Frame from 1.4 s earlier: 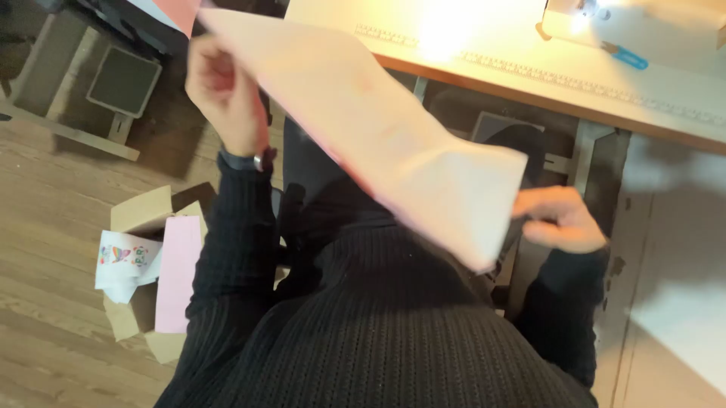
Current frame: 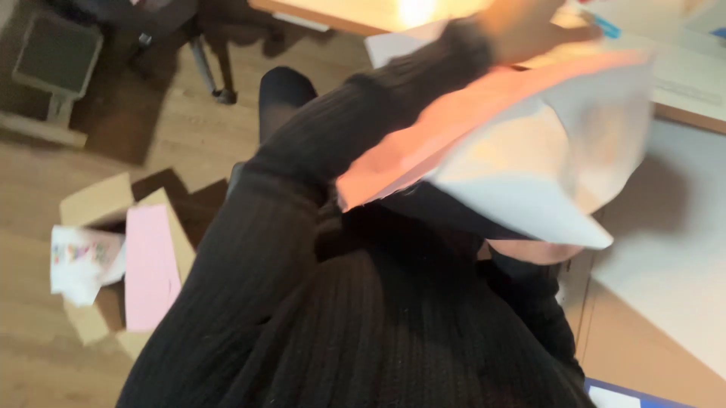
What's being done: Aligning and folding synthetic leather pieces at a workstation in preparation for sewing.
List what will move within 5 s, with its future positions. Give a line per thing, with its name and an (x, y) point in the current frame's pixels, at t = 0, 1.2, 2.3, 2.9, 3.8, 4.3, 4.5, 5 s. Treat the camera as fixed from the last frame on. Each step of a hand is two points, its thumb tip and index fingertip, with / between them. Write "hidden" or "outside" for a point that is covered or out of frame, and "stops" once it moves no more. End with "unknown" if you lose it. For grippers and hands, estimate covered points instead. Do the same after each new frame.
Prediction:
pink, white and black synthetic leather piece with printed logos: (505, 147) (467, 3) (433, 17) (437, 27) (438, 23) (450, 27) (455, 31) (452, 33)
left hand: (593, 33)/(591, 9) outside (315, 55)/(318, 50) (331, 56)/(335, 53) (323, 39)/(330, 49) (326, 50)/(333, 50) (334, 55)/(343, 56) (331, 50)/(344, 52)
right hand: (469, 200)/(469, 143) outside outside (372, 19)/(361, 10) (377, 29)/outside (427, 63)/(420, 39) (433, 71)/(427, 48) (436, 77)/(432, 54)

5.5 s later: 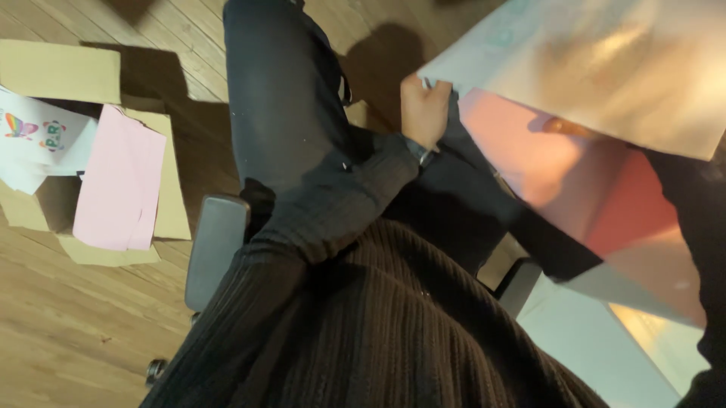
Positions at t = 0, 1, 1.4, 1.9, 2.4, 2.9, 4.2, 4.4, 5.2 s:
pink, white and black synthetic leather piece with printed logos: (579, 153) (570, 160) (569, 161) (570, 166) (571, 167) (569, 175) (581, 196) (603, 194) (565, 140)
left hand: (449, 72)/(457, 74) (454, 103)/(467, 81) (444, 101)/(460, 86) (455, 120)/(465, 109) (455, 122)/(465, 102) (406, 79)/(448, 66) (471, 80)/(478, 9) (556, 120)/(546, 34) (453, 15)/(423, 44)
right hand: (516, 169)/(530, 134) (530, 109)/(561, 62) (524, 104)/(584, 35) (505, 115)/(580, 36) (510, 117)/(580, 36) (490, 172)/(564, 74) (562, 150)/(660, 110) (530, 145)/(612, 73) (591, 101)/(674, 50)

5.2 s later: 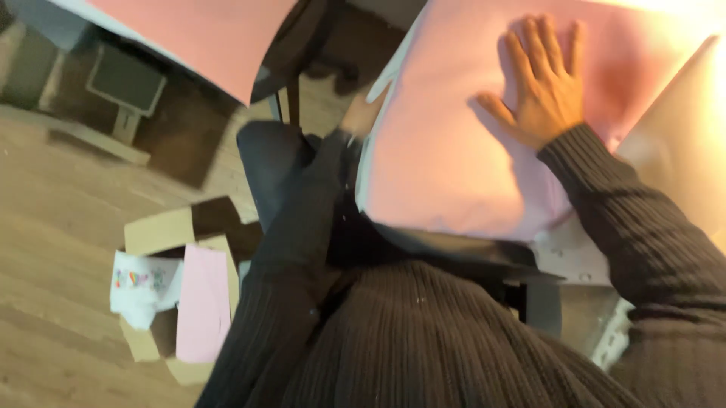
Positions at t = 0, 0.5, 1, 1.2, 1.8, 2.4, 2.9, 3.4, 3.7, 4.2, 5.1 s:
pink, white and black synthetic leather piece with printed logos: (516, 125) (500, 121) (480, 82) (485, 74) (459, 91) (458, 90) (453, 86) (448, 72) (449, 70) (447, 66) (441, 61)
left hand: (389, 89)/(383, 116) (357, 87)/(374, 94) (344, 113)/(357, 109) (354, 119)/(368, 115) (335, 103)/(360, 108) (321, 95)/(343, 92) (347, 122)/(362, 117) (337, 94)/(351, 91) (339, 88)/(356, 85) (344, 84)/(357, 83) (358, 97)/(378, 95)
right hand: (480, 92)/(515, 30) (513, 57)/outside (462, 15)/outside (442, 81)/(466, 16) (433, 93)/(478, 20) (411, 65)/(461, 10) (407, 117)/(434, 52) (385, 85)/(422, 19) (388, 76)/(422, 14) (383, 71)/(419, 10) (391, 66)/(429, 1)

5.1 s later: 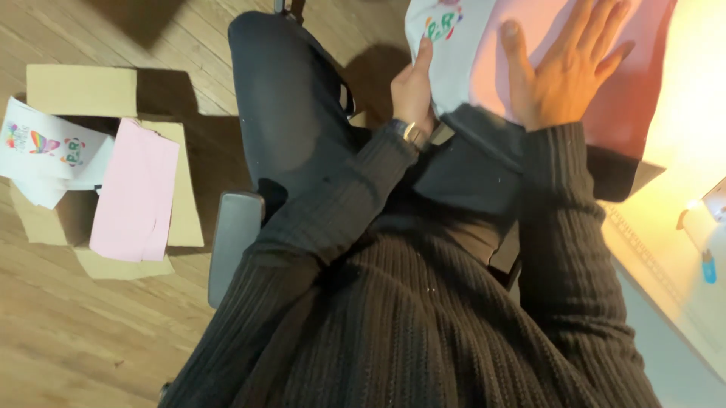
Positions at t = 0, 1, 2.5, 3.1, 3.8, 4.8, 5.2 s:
pink, white and black synthetic leather piece with printed logos: (550, 62) (554, 74) (558, 67) (563, 67) (569, 77) (572, 93) (566, 101)
left hand: (426, 43)/(444, 51) (433, 34)/(443, 37) (448, 3)/(460, 20) (463, 5)/(472, 28) (466, 4)/(475, 25) (420, 64)/(437, 79) (413, 93)/(428, 105)
right hand: (508, 37)/outside (498, 55)/(600, 7) (531, 40)/(628, 13) (539, 37)/(629, 19) (551, 54)/(639, 40) (522, 110)/(615, 77) (512, 147)/(602, 110)

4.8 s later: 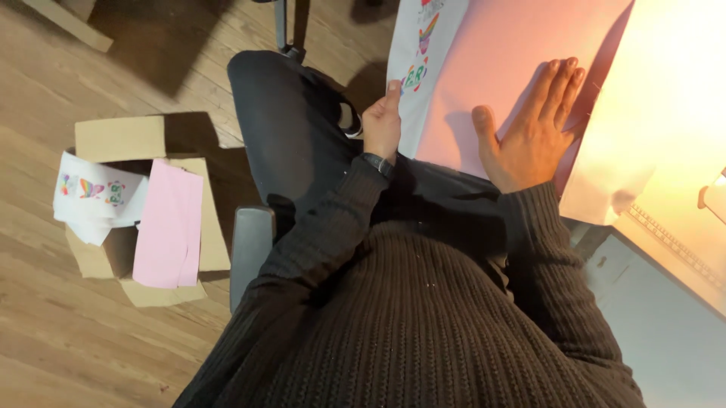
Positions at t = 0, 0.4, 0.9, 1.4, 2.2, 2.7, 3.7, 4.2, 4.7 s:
pink, white and black synthetic leather piece with printed logos: (528, 85) (523, 92) (507, 124) (494, 117) (445, 90) (429, 70) (514, 12) (505, 36) (489, 37)
left hand: (393, 85)/(412, 95) (390, 110)/(407, 118) (385, 136)/(403, 152) (384, 151)/(397, 159) (255, 23)/(267, 26) outside outside outside outside
right hand: (478, 108)/(556, 64) (475, 141)/(550, 95) (470, 173)/(538, 129) (467, 192)/(529, 143) (451, 186)/(519, 154) (373, 194)/(377, 165) outside outside (467, 2)/outside

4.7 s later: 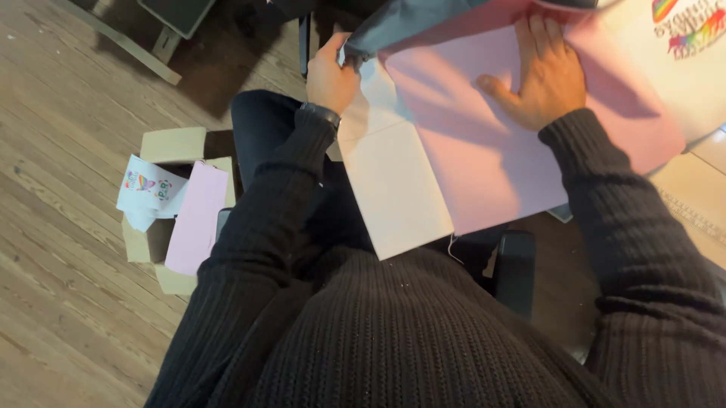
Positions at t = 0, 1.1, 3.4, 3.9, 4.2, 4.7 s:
pink, white and black synthetic leather piece with printed logos: (505, 108) (517, 92) (551, 116) (562, 102) (552, 102) (553, 97)
left hand: (350, 58)/(350, 35) (377, 40)/(384, 58) (418, 14)/(420, 11) unknown
right hand: (482, 83)/(529, 23) (503, 91)/(523, 17) unknown

